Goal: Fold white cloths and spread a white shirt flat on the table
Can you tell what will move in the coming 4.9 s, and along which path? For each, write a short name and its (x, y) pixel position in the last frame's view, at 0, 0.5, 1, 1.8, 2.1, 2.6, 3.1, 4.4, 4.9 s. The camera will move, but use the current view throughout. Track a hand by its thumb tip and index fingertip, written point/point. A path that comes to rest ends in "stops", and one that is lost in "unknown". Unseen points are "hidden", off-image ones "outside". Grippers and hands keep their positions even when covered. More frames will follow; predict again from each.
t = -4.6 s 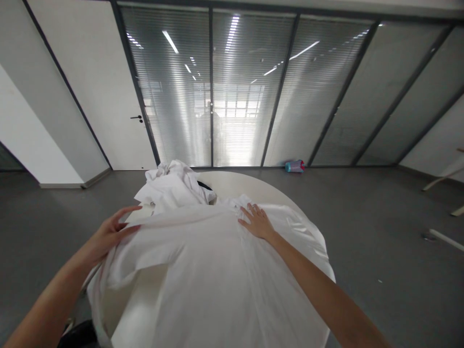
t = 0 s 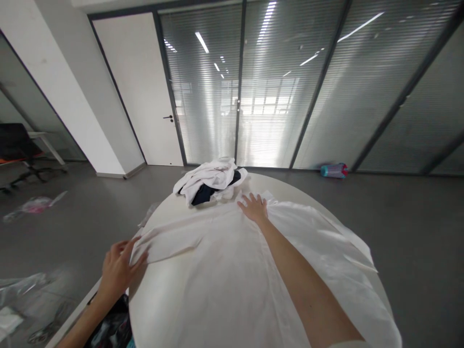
white long-sleeved shirt: (254, 271) (259, 274) (258, 275) (264, 275) (264, 275) (276, 295) (274, 326) hidden hidden
left hand: (145, 251)/(139, 238) (151, 258)/(149, 250) (137, 230)/(128, 230) (201, 248)/(200, 235) (186, 293)/(175, 307) outside/(215, 299) outside/(177, 295) unknown
right hand: (239, 202)/(244, 195) (239, 202)/(244, 196) (239, 203)/(244, 196) (244, 194)/(245, 190) (283, 213)/(288, 220) outside outside unknown

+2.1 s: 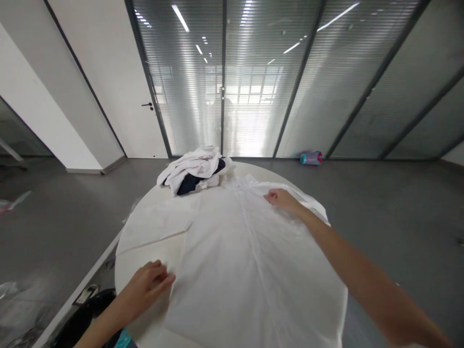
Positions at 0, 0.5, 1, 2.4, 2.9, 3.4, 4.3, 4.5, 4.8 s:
white long-sleeved shirt: (250, 256) (257, 267) (254, 291) hidden hidden hidden (244, 258) stops
left hand: (174, 275)/(164, 288) (194, 318)/(201, 276) (171, 334)/(164, 275) unknown
right hand: (264, 196)/(268, 202) (345, 321)/(331, 302) (377, 325)/(365, 306) unknown

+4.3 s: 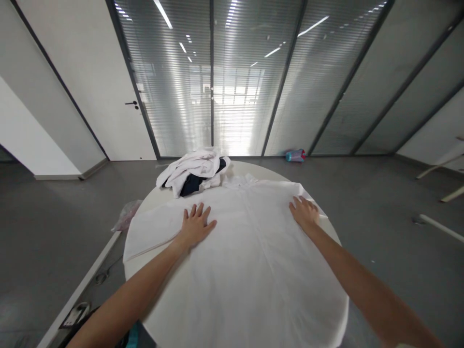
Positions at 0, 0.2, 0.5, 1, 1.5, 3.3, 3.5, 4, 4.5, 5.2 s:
white long-sleeved shirt: hidden hidden hidden hidden (203, 162) (243, 262) (230, 257) (234, 245) (252, 251) (255, 262)
pile of white and dark clothes: (193, 172) (193, 172) (193, 172) (193, 172) (197, 174) (208, 175) stops
left hand: (214, 222)/(210, 208) (214, 222)/(209, 208) (220, 217)/(215, 207) (228, 214)/(223, 202) (204, 161)/(195, 148) (224, 202)/(217, 195) (202, 194)/(202, 186) (173, 236)/(169, 221) (151, 296)/(156, 286) (209, 228)/(204, 233)
right hand: (291, 203)/(292, 197) (290, 204)/(290, 200) (278, 201)/(280, 192) (276, 201)/(278, 193) (277, 201)/(278, 194) (281, 200)/(280, 195) (263, 233)/(255, 229) (289, 205)/(282, 206) (326, 206)/(323, 204) (277, 191)/(267, 191)

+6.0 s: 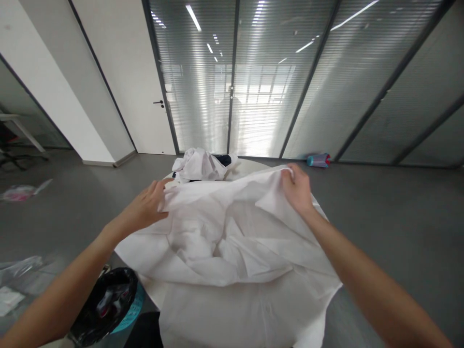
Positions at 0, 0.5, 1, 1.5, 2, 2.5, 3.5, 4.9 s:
white long-sleeved shirt: (228, 232) (221, 229) (210, 243) (225, 238) (222, 237) (213, 251) (235, 240) (243, 219)
left hand: (168, 210)/(171, 183) (149, 177)/(147, 184) unknown
right hand: (282, 171)/(277, 173) (316, 156)/(310, 159) (288, 175)/(282, 174) (299, 172)/(300, 174) (300, 158)/(296, 156) (193, 206)/(192, 202) (324, 200)/(327, 200) (278, 167)/(274, 170)

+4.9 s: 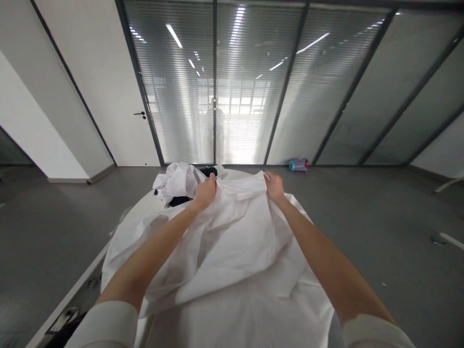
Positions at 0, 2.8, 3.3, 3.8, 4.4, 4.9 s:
white long-sleeved shirt: (232, 237) hidden (207, 246) (215, 250) (212, 266) (207, 281)

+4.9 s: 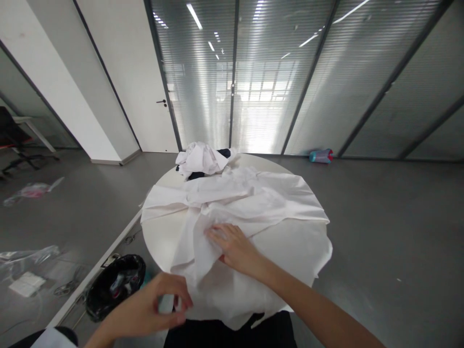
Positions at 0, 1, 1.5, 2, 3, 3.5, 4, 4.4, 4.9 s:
white long-sleeved shirt: (218, 222) (244, 245) (248, 258) (252, 274) (253, 231) (255, 227) (260, 229) (260, 228) (269, 224)
left hand: (189, 310)/(194, 303) (200, 244)/(187, 219) (176, 288)/(163, 255) (174, 305)/(164, 286) (248, 171)/(246, 169) (243, 167)/(243, 166) (252, 174)/(257, 172) (250, 167)/(250, 167) (260, 163)/(262, 158)
right hand: (218, 252)/(207, 234) (329, 308)/(313, 286) (332, 308)/(342, 316) (357, 317)/(358, 323) (314, 193)/(322, 199) (336, 196)/(335, 201) (334, 215)/(346, 218) (345, 200)/(347, 205) (339, 185)/(343, 182)

